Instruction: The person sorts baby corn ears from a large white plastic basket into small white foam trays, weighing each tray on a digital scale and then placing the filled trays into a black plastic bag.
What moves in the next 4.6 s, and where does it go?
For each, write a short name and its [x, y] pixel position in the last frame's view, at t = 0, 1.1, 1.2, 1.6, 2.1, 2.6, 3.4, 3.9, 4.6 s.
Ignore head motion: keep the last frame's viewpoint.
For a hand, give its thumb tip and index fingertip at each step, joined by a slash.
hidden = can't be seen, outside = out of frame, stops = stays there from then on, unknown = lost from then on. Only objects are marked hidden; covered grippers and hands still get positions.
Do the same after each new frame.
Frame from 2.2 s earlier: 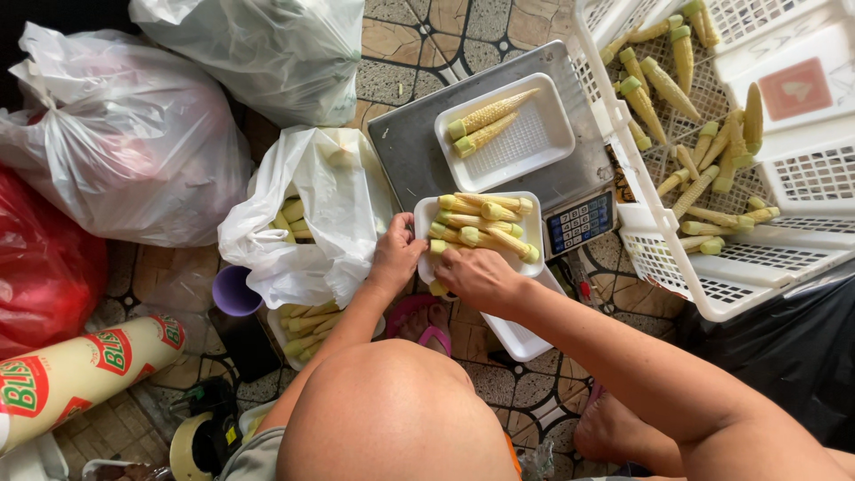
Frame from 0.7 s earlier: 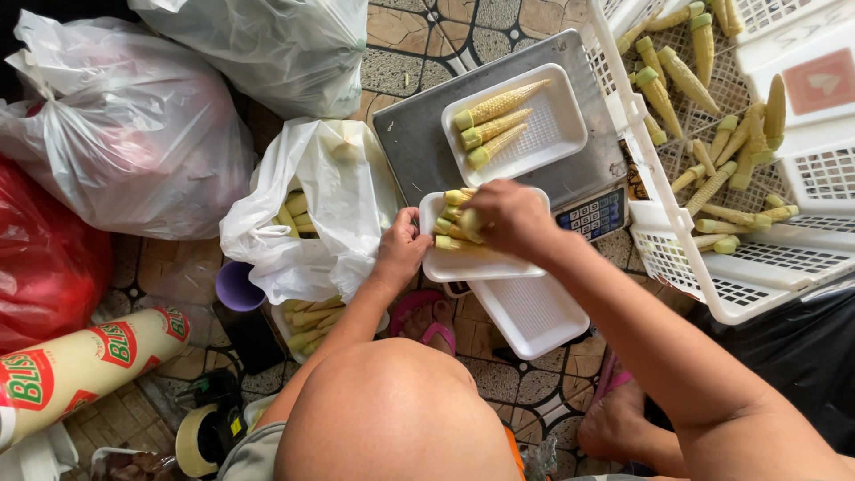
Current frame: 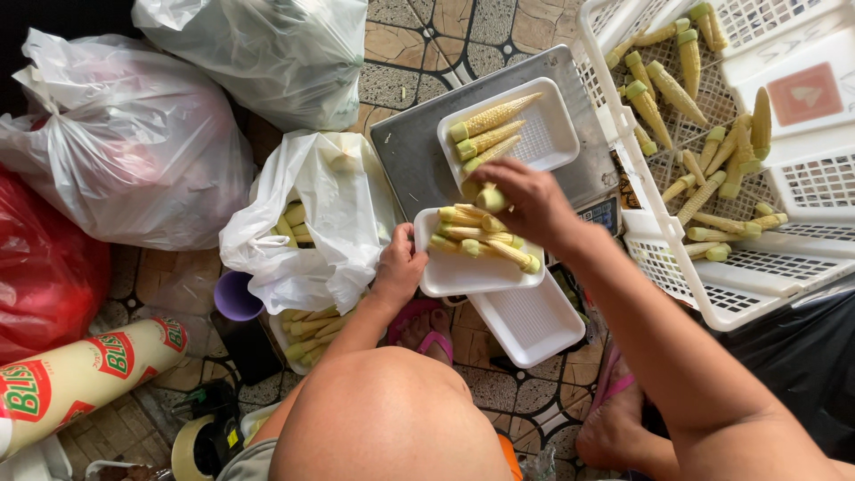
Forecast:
white foam tray: [478, 251] [474, 254] [475, 252] [474, 243] [498, 181] [526, 235] [433, 236] [412, 218] [434, 206]
baby corn ear with a thick green stub: [492, 200] [474, 179] [476, 179] [614, 134] [633, 132] [588, 153] [633, 78] [568, 124] hidden
yellow baby corn ear: [477, 188] [495, 172] [503, 166] stops
long baby corn ear: [473, 218] [472, 220] [472, 218] [468, 206] [492, 133] [529, 196] [549, 113] [521, 147] [538, 133]
thick baby corn ear with a green end: [512, 254] [509, 261] [509, 260] [511, 249] [562, 184] [580, 266] [467, 257] [450, 236] [463, 213]
long baby corn ear with a green end: hidden hidden hidden hidden hidden hidden [449, 232] [426, 212] [439, 196]
small baby corn ear: hidden [498, 229] [499, 227] [500, 215] [537, 129] [565, 196] [459, 214] [438, 194] [459, 178]
slender pale baby corn ear: hidden [495, 216] [494, 215] [497, 203] [528, 110] [494, 154] [457, 204] [432, 182] [453, 169]
left hand: [422, 255]/[417, 233] [419, 255]/[415, 230] [418, 253]/[415, 229] [412, 245]/[410, 220] [410, 191]/[404, 152] [443, 221]/[443, 184] [371, 231]/[365, 203] [345, 217]/[336, 191] [370, 215]/[361, 191]
right hand: [476, 205]/[467, 179] [474, 159]/[462, 151] [472, 156]/[464, 148] [574, 145]/[590, 133] [585, 147]/[586, 135] [555, 163]/[556, 125] [596, 80]/[604, 73] [546, 126]/[562, 136] [474, 234]/[484, 212]

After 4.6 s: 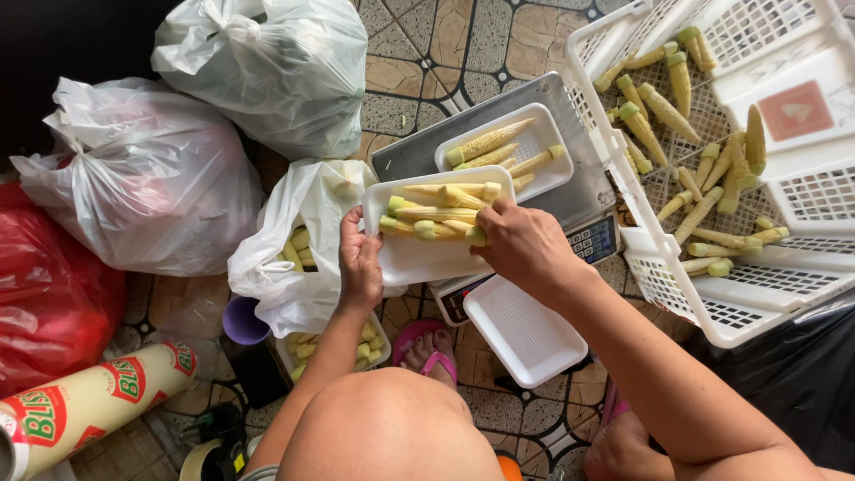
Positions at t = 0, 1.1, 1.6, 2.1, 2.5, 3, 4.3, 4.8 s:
white foam tray: [438, 224] [409, 218] [442, 219] [460, 240] [405, 221] [399, 219] [449, 230] [463, 240]
baby corn ear with a thick green stub: hidden [564, 111] [491, 201] [449, 203] [528, 179] [545, 192] [444, 209] [437, 208]
thick baby corn ear with a green end: [465, 231] [514, 144] stops
long baby corn ear with a green end: [444, 215] [416, 205] [445, 205] [470, 185] [514, 167] [522, 175] [512, 139] [512, 139]
tapered baby corn ear: hidden [382, 200] [416, 200] [447, 226] [391, 212] [383, 210] [431, 214] [456, 203]
tapered baby corn ear: hidden [374, 221] [407, 221] [431, 237] [382, 225] [374, 224] [426, 229] [438, 244]
plump baby corn ear: hidden [419, 223] [453, 224] [462, 268] [413, 252] [407, 250] [455, 258] [465, 273]
small baby corn ear: [462, 198] [430, 188] [459, 187] [440, 199] [426, 207] [419, 204] hidden hidden
slender pale baby corn ear: [456, 190] [421, 180] [444, 181] [431, 186] [420, 189] [412, 185] hidden hidden
left hand: [378, 234]/[369, 212] [346, 234]/[333, 207] [376, 233]/[367, 211] [398, 239]/[393, 213] [340, 232]/[330, 209] [333, 229]/[322, 208] [388, 233]/[381, 206] [396, 236]/[393, 213]
right hand: [477, 251]/[486, 230] [551, 120]/[555, 109] [471, 203]/[472, 188] [443, 212]/[427, 203] [537, 169]/[524, 163] [546, 187]/[535, 171] [434, 209]/[430, 192] [440, 222]/[435, 203]

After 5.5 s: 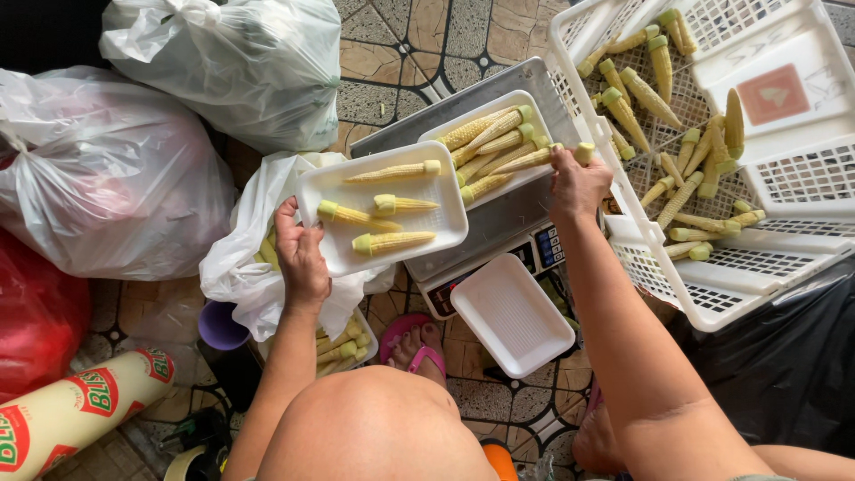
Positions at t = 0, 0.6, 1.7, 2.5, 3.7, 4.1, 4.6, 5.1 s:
white foam tray: [382, 208] [399, 214] [377, 202] [354, 180] [447, 231] [384, 205] [377, 204] [334, 190]
empty white foam tray: [513, 314] [513, 314] [513, 314] [508, 319] [535, 342] stops
baby corn ear with a thick green stub: [585, 154] [565, 159] [552, 133] [522, 286] [434, 262] [551, 113] [565, 136] [466, 162]
tapered baby corn ear: [524, 162] [506, 175] [506, 175] [506, 175] [506, 175] [506, 175] [506, 175] hidden
tapered baby corn ear: [358, 216] [375, 220] [499, 161] [506, 159] [506, 159] [506, 159] hidden hidden
plump baby corn ear: [393, 242] [409, 248] [391, 234] [377, 217] [450, 250] [504, 129] [502, 149] hidden
small baby corn ear: [405, 204] [421, 210] [401, 197] [378, 176] hidden [410, 202] [402, 199] [358, 185]
slender pale baby corn ear: [397, 171] [415, 178] [390, 164] [360, 142] [468, 200] [399, 167] [391, 165] [342, 148]
left hand: [311, 224]/[299, 201] [331, 231]/[321, 202] [306, 218]/[292, 197] [287, 215]/[266, 192] [377, 237]/[369, 211] [315, 223]/[303, 202] [305, 223]/[291, 202] [265, 221]/[247, 199]
right hand: [555, 144]/[558, 150] [541, 153]/[559, 134] [524, 131]/[536, 134] [522, 310]/[532, 288] [438, 279]/[424, 251] [527, 119]/[535, 115] [557, 112]/[554, 107] [463, 168]/[453, 168]

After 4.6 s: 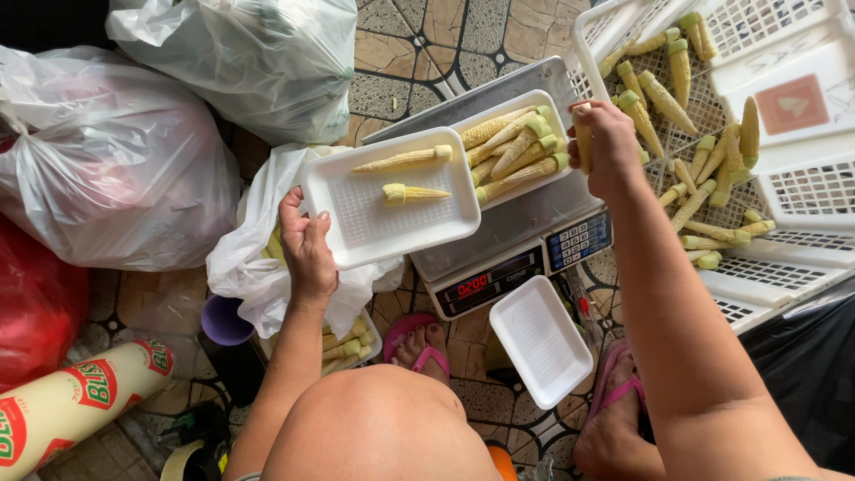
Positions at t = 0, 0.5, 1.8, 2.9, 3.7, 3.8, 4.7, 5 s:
white foam tray: [390, 198] [350, 182] [339, 172] [405, 191] [830, 120] outside [740, 197] [740, 211]
baby corn ear with a thick green stub: [583, 136] [482, 159] hidden hidden hidden hidden hidden hidden
small baby corn ear: [415, 194] [374, 178] [480, 153] hidden hidden hidden hidden hidden
slender pale baby corn ear: [406, 159] [361, 140] [349, 152] [422, 176] outside outside [787, 196] [796, 211]
left hand: [318, 214]/[305, 192] [280, 211]/[261, 188] [273, 204]/[253, 181] [332, 213]/[318, 181] [439, 190]/[422, 182] [443, 190]/[431, 181] [488, 184]/[488, 166] [507, 191]/[508, 178]
right hand: [576, 111]/[573, 107] [480, 164]/[469, 164] [481, 176]/[477, 169] [524, 136]/[530, 106] outside outside [775, 242]/[801, 222] [767, 197]/[805, 166]

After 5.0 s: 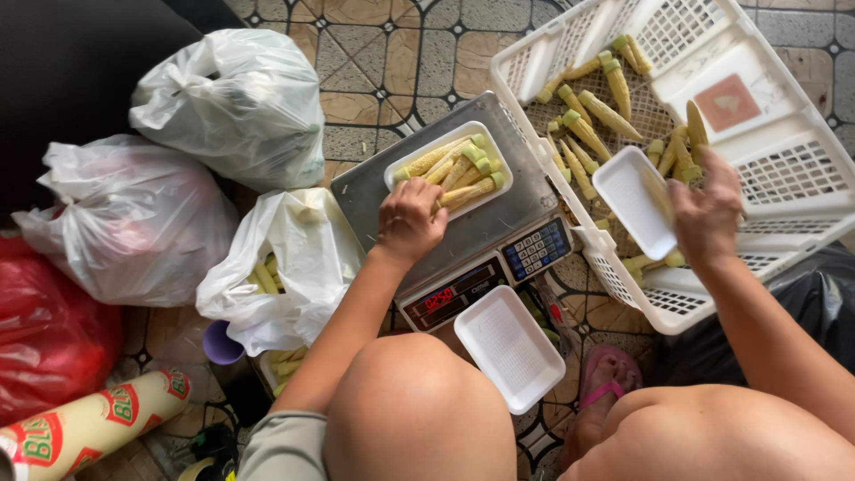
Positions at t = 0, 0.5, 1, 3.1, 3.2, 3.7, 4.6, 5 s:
white foam tray packed with baby corn: [449, 174] [449, 174] [449, 174] outside outside outside hidden hidden
thin baby corn ear: [436, 180] [517, 243] [428, 173] hidden hidden hidden hidden hidden
left hand: [441, 208]/[439, 197] [509, 250]/[511, 241] [439, 208]/[435, 185] outside outside outside outside outside
right hand: [667, 186]/[695, 155] [547, 230]/[545, 227] [615, 184]/[609, 186] unknown

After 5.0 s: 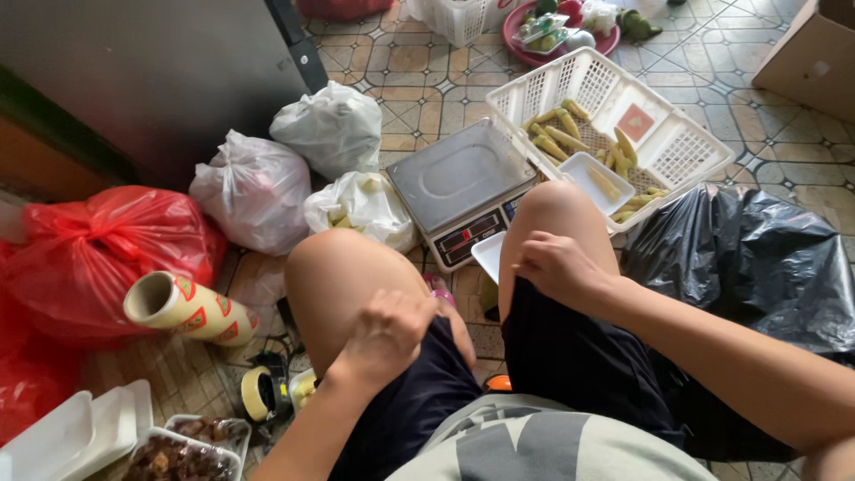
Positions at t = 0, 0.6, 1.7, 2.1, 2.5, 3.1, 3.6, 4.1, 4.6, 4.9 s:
white foam tray: [596, 183] [596, 183] [576, 198] [590, 132] [566, 166] [577, 159] [592, 135] [584, 161] [548, 142] [525, 134]
slender pale baby corn ear: [604, 184] [604, 184] [591, 192] [609, 136] [586, 170] [620, 152] [659, 114] [574, 136] [528, 135] [506, 127]
left hand: [409, 327]/[417, 321] [444, 153]/[436, 126] [540, 165]/[540, 160] [588, 131]/[569, 127] [556, 167]/[546, 155] [560, 168]/[551, 156] [580, 145]/[576, 139] [553, 145]/[558, 142] [534, 126]/[533, 132] [510, 120]/[507, 123]
right hand: [512, 269]/[533, 268] [644, 101]/[648, 97] [595, 201]/[601, 193] [602, 151]/[608, 134] [587, 185]/[588, 174] [624, 152]/[630, 142] [678, 123]/[681, 126] [575, 151]/[580, 140] [652, 97]/[651, 98] [625, 142]/[619, 143]

